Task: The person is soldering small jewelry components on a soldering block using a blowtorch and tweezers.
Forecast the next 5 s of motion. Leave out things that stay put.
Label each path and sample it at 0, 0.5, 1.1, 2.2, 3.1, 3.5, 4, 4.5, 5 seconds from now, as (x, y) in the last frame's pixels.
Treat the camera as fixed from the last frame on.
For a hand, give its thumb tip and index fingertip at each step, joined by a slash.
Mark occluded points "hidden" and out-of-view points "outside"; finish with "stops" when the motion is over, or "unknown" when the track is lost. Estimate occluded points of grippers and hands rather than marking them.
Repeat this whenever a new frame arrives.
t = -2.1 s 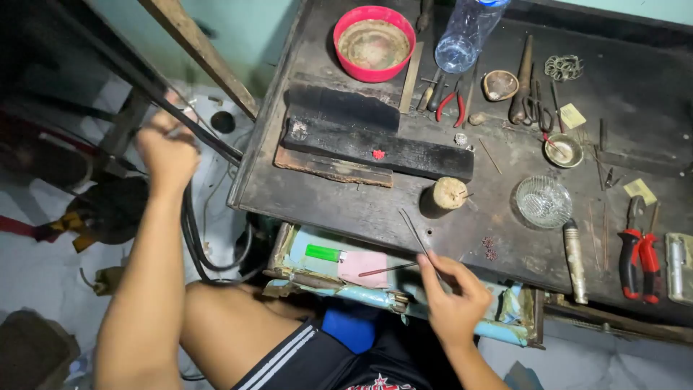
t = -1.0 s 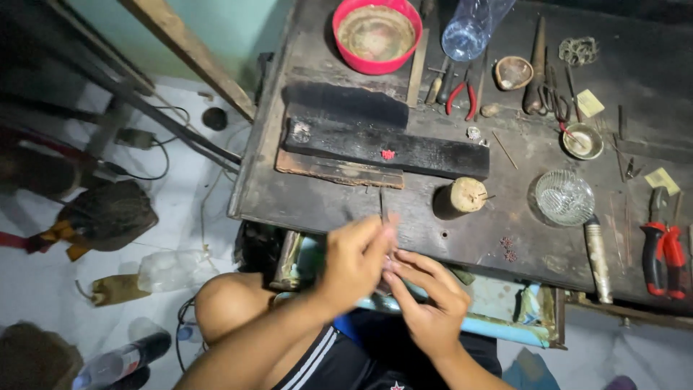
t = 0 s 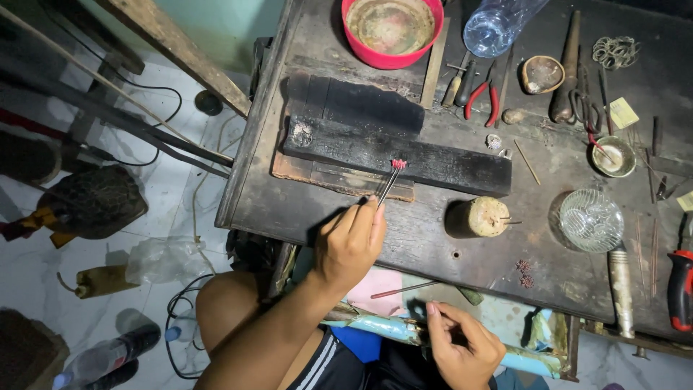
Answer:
metal tweezers: (387, 188) (387, 188) (363, 140) (371, 149) (368, 169) (370, 181) (327, 156) (305, 143) (320, 145)
small flower-shaped jewelry piece: (398, 164) (398, 164) (398, 164) (398, 164) (398, 174) (400, 183) (356, 149) (336, 136) (337, 137)
left hand: (381, 205)/(377, 209) (379, 206)/(376, 208) (339, 135)/(355, 137) (347, 142)/(361, 146) (345, 169)/(354, 173) (349, 179)/(357, 184) (303, 160)/(313, 161) (284, 150)/(295, 152) (297, 163)/(301, 153)
right hand: (434, 304)/(438, 305) (435, 304)/(438, 305) (435, 305)/(435, 306) (434, 303)/(438, 305) (435, 305)/(437, 308) (450, 342)/(449, 352) (479, 342)/(490, 321) (470, 346)/(480, 336) (563, 381)/(566, 387)

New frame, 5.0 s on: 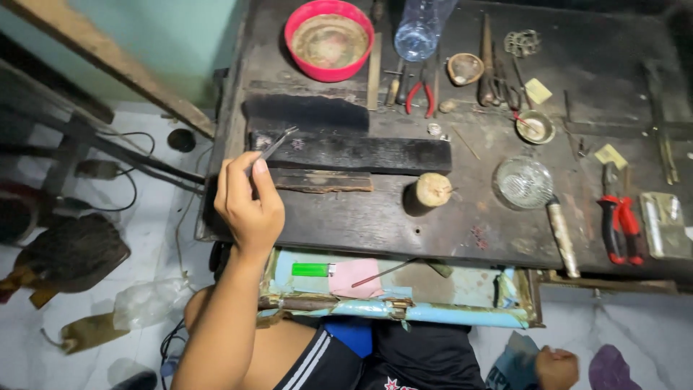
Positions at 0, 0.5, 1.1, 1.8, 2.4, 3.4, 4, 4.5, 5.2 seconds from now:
metal tweezers: (273, 147) (294, 160) (288, 159) (291, 157) (288, 151) (284, 149) stops
small copper jewelry piece: (476, 232) (476, 232) (470, 229) (415, 172) (346, 159) stops
left hand: (254, 164)/(258, 156) (280, 175)/(278, 167) (273, 170)/(274, 168) (275, 169)/(275, 167) (268, 163)/(272, 163) stops
right hand: (551, 348)/(556, 353) (612, 246)/(623, 246) (472, 238)/(473, 226) (420, 178)/(414, 165) (348, 163)/(346, 157) (348, 159)/(348, 157) (347, 154)/(349, 154) (348, 160)/(349, 158) (349, 153)/(347, 152)

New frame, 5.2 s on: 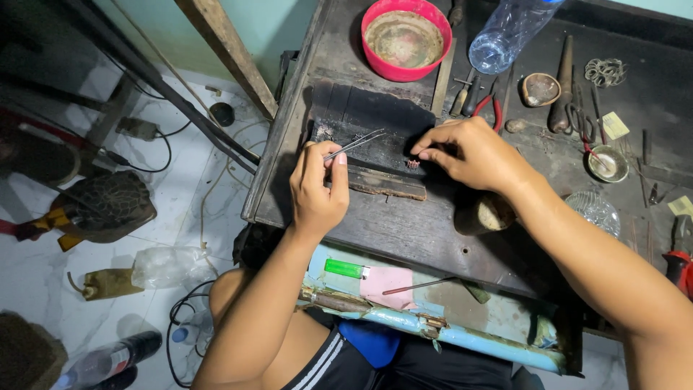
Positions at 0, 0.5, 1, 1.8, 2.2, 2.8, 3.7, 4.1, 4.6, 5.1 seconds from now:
metal tweezers: (356, 144) (362, 144) (362, 150) (361, 152) (365, 164) (372, 215) (385, 231) (386, 231) (385, 229) (365, 190)
ribbed clear glass dish: (592, 213) (592, 213) (592, 219) (556, 228) (500, 276) (418, 223) stops
left hand: (337, 152)/(339, 153) (344, 157)/(342, 151) (344, 160)/(344, 156) (344, 161)/(346, 156) (352, 168)/(356, 164) (377, 216)/(372, 214) (388, 231)/(388, 231) (389, 231)/(390, 230) (390, 228)/(391, 229) (377, 184)/(375, 188)
right hand: (420, 157)/(417, 155) (626, 236)/(656, 213) (564, 238)/(622, 194) (525, 250)/(596, 202) (477, 311)/(541, 245) (406, 254)/(452, 198) (405, 246)/(448, 206) stops

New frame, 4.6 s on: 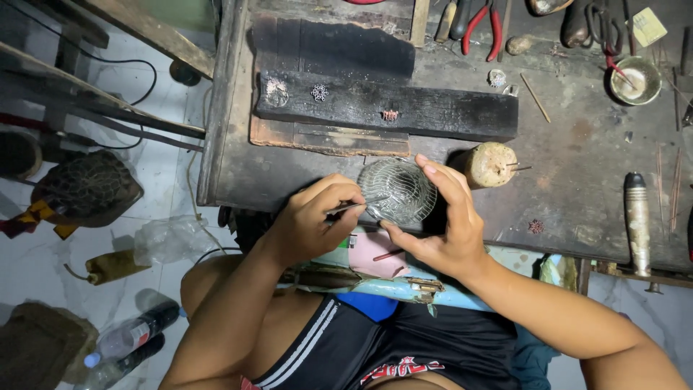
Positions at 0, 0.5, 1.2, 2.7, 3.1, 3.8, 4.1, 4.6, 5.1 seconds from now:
metal tweezers: (356, 205) (321, 165) (307, 131) (320, 151) (272, 123) (290, 119) (396, 115) (415, 112) (338, 149)
small flower-shaped jewelry piece: (319, 92) (319, 92) (319, 92) (319, 92) (319, 92) (326, 92) (425, 102) (461, 109) (461, 109)
ribbed clear glass dish: (397, 193) (396, 193) (556, 234) (590, 171) stops
left hand: (362, 203)/(363, 203) (335, 156)/(334, 161) (308, 128)/(306, 129) (326, 147)/(328, 147) (272, 122)/(272, 122) (290, 114)/(288, 119) (402, 115)/(406, 114) (422, 114)/(426, 114) (338, 145)/(340, 148)
right hand: (383, 218)/(426, 170) (384, 221)/(425, 168) (524, 273)/(609, 213) (390, 264)/(393, 247) (389, 249)/(398, 249) (392, 251)/(400, 256) (396, 253)/(403, 260) (397, 253)/(406, 260) (385, 248)/(398, 254)

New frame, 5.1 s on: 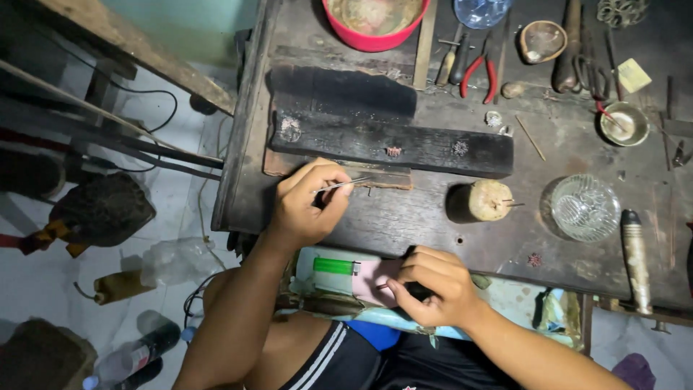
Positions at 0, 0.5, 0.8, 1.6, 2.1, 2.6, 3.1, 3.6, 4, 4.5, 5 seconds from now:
metal tweezers: (344, 184) (348, 185) (347, 184) (344, 168) (356, 158) (357, 165) (359, 165) (359, 165) (358, 166) (359, 167) (361, 212)
left hand: (344, 181)/(346, 183) (348, 182)/(350, 183) (348, 182)/(349, 182) (347, 168)/(345, 166) (357, 154)/(357, 156) (359, 160)/(358, 159) (361, 163)/(362, 159) (361, 163)/(363, 159) (362, 162)/(364, 158) (361, 164)/(363, 160) (367, 212)/(366, 215)
right hand: (386, 279)/(399, 284) (386, 278)/(399, 287) (385, 280)/(398, 286) (395, 286)/(402, 287) (365, 278)/(376, 206) (347, 252)/(377, 174) (343, 255)/(371, 177) (344, 253)/(373, 176) (344, 252)/(373, 177) (344, 253)/(371, 179) (353, 262)/(359, 255)

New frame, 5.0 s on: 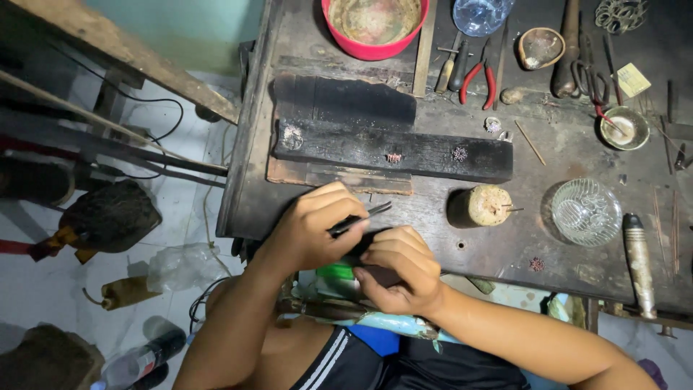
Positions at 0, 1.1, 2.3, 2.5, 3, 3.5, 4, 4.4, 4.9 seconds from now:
green lighter: (337, 271) (337, 271) (342, 282) (342, 267) (376, 251) (423, 251) (418, 239) (351, 303) (340, 300)
metal blowtorch: hidden hidden (385, 242) (432, 269) (450, 281) (443, 290) (433, 284) (398, 273) (327, 267)
left hand: (367, 217)/(366, 221) (232, 136)/(234, 128) (352, 294)/(359, 281) (348, 282)/(348, 266) (382, 272)/(379, 260) (437, 232)/(433, 230) (412, 219)/(434, 249) (361, 304)/(349, 286) (319, 313)/(315, 286)
right hand: (353, 267)/(360, 259) (400, 373)/outside (396, 317)/(372, 305) (425, 351)/(407, 332) (425, 364)/(458, 312) (414, 369)/(453, 321) (403, 364)/(443, 312) (380, 353)/(407, 296) (364, 339)/(369, 268)

